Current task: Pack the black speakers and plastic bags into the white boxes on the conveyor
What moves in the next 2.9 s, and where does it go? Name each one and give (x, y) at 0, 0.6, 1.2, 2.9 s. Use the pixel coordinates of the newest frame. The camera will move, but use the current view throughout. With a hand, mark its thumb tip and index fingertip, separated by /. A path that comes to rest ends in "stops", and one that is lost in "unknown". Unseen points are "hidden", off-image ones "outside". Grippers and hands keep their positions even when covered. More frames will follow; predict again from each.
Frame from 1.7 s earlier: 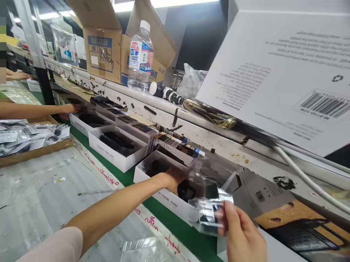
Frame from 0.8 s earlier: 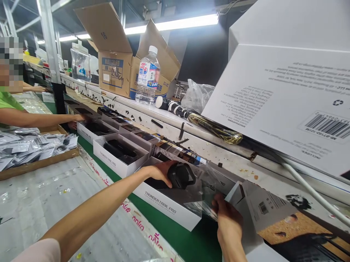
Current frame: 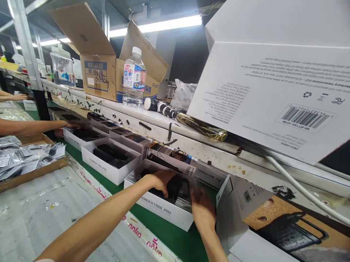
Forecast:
black cylindrical speaker: (171, 186) (163, 182) (167, 181) (167, 181)
left hand: (166, 198)/(179, 174) (171, 192)/(177, 178) (163, 182)/(165, 177) (223, 231)/(221, 214)
right hand: (193, 188)/(197, 187) (182, 210)/(182, 193) (195, 217)/(197, 202) outside

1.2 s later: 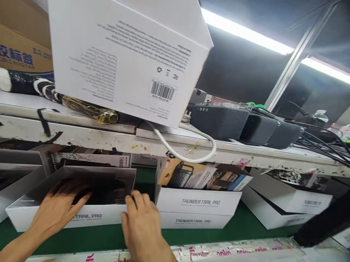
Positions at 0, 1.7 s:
stack of white Thunder Trail Pro boxes: (200, 196) (227, 212)
left hand: (87, 196)/(92, 188) (157, 206)/(158, 192)
right hand: (126, 213)/(128, 197) (222, 217)/(218, 218)

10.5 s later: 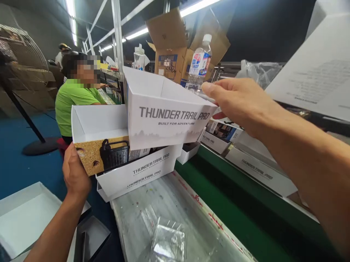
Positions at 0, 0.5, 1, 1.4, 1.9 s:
white Built for Adventure box: (167, 113) (163, 111) (143, 105) (144, 101) (147, 107)
right hand: (198, 83)/(202, 98) (188, 98)/(192, 96) (169, 93)/(177, 90) (168, 86)/(180, 84) (172, 94)/(182, 90)

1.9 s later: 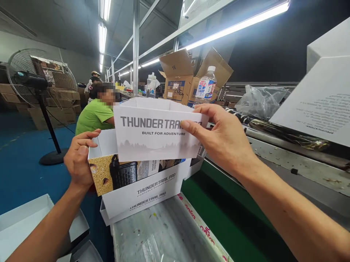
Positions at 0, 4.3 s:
stack of white Thunder Trail Pro boxes: (139, 180) (210, 173)
left hand: (89, 148)/(95, 149) outside
right hand: (182, 121)/(191, 116) outside

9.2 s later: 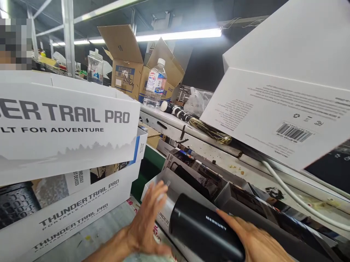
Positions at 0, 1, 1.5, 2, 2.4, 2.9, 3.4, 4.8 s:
open white product box: (175, 193) (182, 205) (174, 199) stops
black cylindrical speaker: (207, 229) (182, 197) (182, 197) (182, 197) (182, 197) (169, 192) (175, 186) (169, 183)
clear plastic insert: hidden hidden hidden (219, 232) (216, 206) (210, 207) hidden (192, 199)
left hand: (173, 234)/(171, 198) (162, 178)/(160, 174) (211, 250)/(213, 239) (201, 223)/(192, 202) (213, 207)/(210, 195) (181, 212)/(191, 191) (179, 204)/(189, 180) (171, 199)/(185, 178)
right hand: (224, 253)/(216, 209) (193, 221)/(196, 206) unknown

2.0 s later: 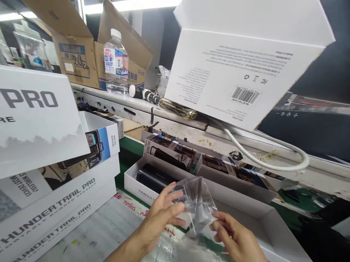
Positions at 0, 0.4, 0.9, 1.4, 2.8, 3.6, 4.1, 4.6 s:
open white product box: (252, 222) (252, 222) (252, 222) (252, 222) (252, 222) (252, 222) (252, 222) (272, 206)
black cylindrical speaker: (156, 179) (156, 179) (153, 181) (158, 174) (154, 173) (147, 169) stops
clear plastic insert: (196, 205) (191, 184) (190, 186) hidden (176, 183) (173, 182) stops
black cylindrical speaker: hidden hidden hidden hidden hidden (308, 243) (325, 248) (319, 247)
left hand: (179, 202)/(174, 185) (191, 185)/(189, 175) (167, 197)/(175, 176) (164, 191)/(172, 166) (157, 187)/(168, 165) (170, 203)/(179, 190) (200, 221)/(209, 207) (201, 211)/(202, 213)
right hand: (217, 219)/(211, 218) (200, 192)/(196, 182) (201, 174)/(200, 174) unknown

